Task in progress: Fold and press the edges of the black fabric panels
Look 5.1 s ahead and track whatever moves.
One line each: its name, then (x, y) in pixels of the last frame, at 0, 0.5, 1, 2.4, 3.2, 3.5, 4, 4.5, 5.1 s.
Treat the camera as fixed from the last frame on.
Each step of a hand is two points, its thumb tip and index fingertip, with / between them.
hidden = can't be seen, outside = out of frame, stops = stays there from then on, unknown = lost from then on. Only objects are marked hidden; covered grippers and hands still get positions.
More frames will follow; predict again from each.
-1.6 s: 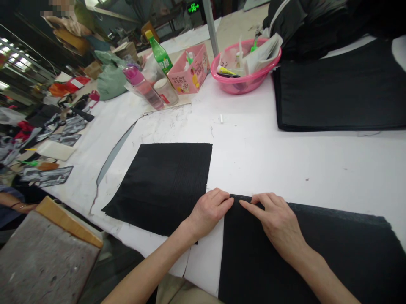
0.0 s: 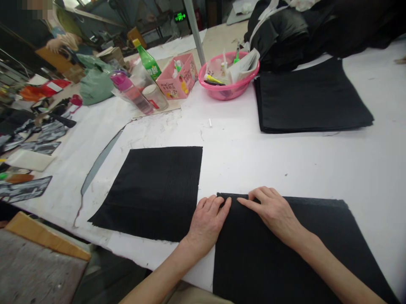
black fabric panel: (289, 262) (289, 262) (291, 264) (293, 268) (296, 268) stops
left hand: (222, 211)/(231, 200) (227, 211)/(236, 199) (230, 212)/(240, 200) (249, 213)/(264, 203) (259, 212)/(276, 204) (262, 214)/(279, 205) (270, 215)/(287, 206) (272, 214)/(291, 206) (280, 214)/(301, 207)
right hand: (251, 204)/(239, 200) (255, 204)/(243, 199) (264, 205)/(250, 201) (292, 207)/(275, 204) (311, 210)/(292, 205) (313, 211)/(295, 205) (317, 210)/(298, 205) (326, 212)/(306, 207) (339, 214)/(318, 208)

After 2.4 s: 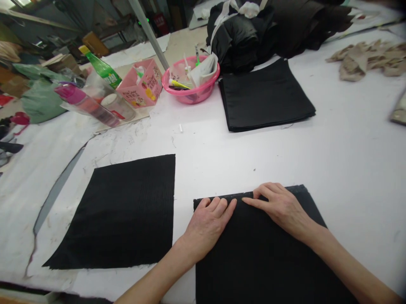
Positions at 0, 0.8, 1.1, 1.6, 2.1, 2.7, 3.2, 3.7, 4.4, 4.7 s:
black fabric panel: (263, 260) (266, 259) (267, 259) (269, 260) (269, 258) (268, 259) (269, 258) (268, 255) (265, 251) (266, 251)
left hand: (223, 214)/(236, 201) (232, 211)/(247, 200) (235, 212)/(249, 200) (241, 212)/(256, 199) (243, 210)/(259, 199) (251, 209)/(267, 198) (257, 209)/(274, 197) (263, 208)/(280, 196) (267, 207)/(285, 196) (273, 207)/(290, 196)
right hand: (259, 200)/(245, 200) (275, 200)/(260, 198) (276, 200)/(262, 198) (279, 199)/(264, 197) (286, 199)/(271, 197) (296, 199)/(280, 196) (299, 199)/(283, 195) (305, 199)/(291, 195) (315, 198)/(299, 194) (314, 200)/(299, 194)

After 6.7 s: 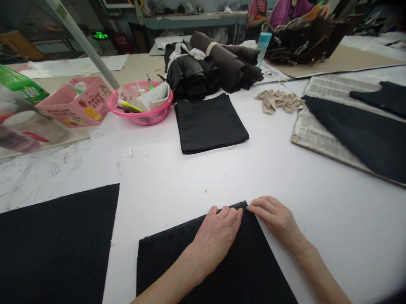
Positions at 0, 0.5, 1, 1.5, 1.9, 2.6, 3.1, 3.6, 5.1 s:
black fabric panel: (207, 274) (206, 273) (207, 274) (207, 274) (207, 276) (206, 280) (207, 283) (202, 301) outside
left hand: (233, 223)/(243, 209) (236, 223)/(246, 209) (236, 223)/(246, 209) (238, 223)/(247, 209) (238, 224)/(248, 208) (228, 240)/(237, 224) (222, 261)/(228, 244) (223, 256)/(235, 240) (152, 293)/(160, 290)
right hand: (257, 211)/(248, 208) (259, 209)/(250, 204) (260, 210)/(250, 207) (260, 213)/(249, 207) (269, 216)/(255, 205) (259, 215)/(252, 208) (251, 213)/(252, 216) (252, 236)/(251, 230) (255, 271)/(256, 257)

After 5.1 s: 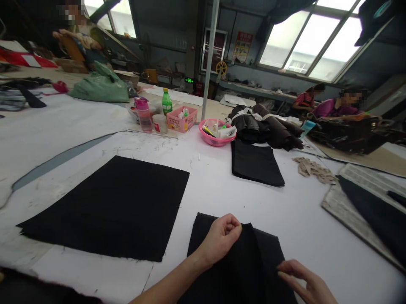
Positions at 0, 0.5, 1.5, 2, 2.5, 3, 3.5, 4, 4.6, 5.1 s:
black fabric panel: (238, 274) (235, 278) (237, 286) (235, 287) (231, 287) (232, 287) (232, 286) (231, 286) (231, 289) (231, 292)
left hand: (244, 227)/(240, 233) (237, 232)/(235, 237) (237, 237)/(238, 231) (236, 240)/(242, 237) (234, 236)/(235, 239) (237, 235)/(242, 235) (240, 237)/(240, 239) (240, 237)/(239, 240) (240, 238)/(240, 243) (241, 241)/(240, 246)
right hand: (282, 276)/(281, 272) (282, 255)/(282, 250) (249, 245)/(247, 241) (244, 247)/(243, 243) (242, 246)/(242, 243) (244, 246)/(245, 244) (245, 245)/(245, 245) (246, 245)/(248, 243) (246, 246)/(248, 245) (244, 247)/(244, 238)

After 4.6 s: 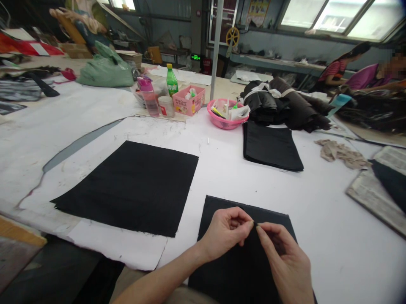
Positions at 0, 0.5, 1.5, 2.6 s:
black fabric panel: (243, 270) (243, 273) (244, 274) (251, 274)
right hand: (260, 231)/(261, 230) (258, 232)/(257, 223) (263, 231)/(264, 229) (278, 231)/(278, 227)

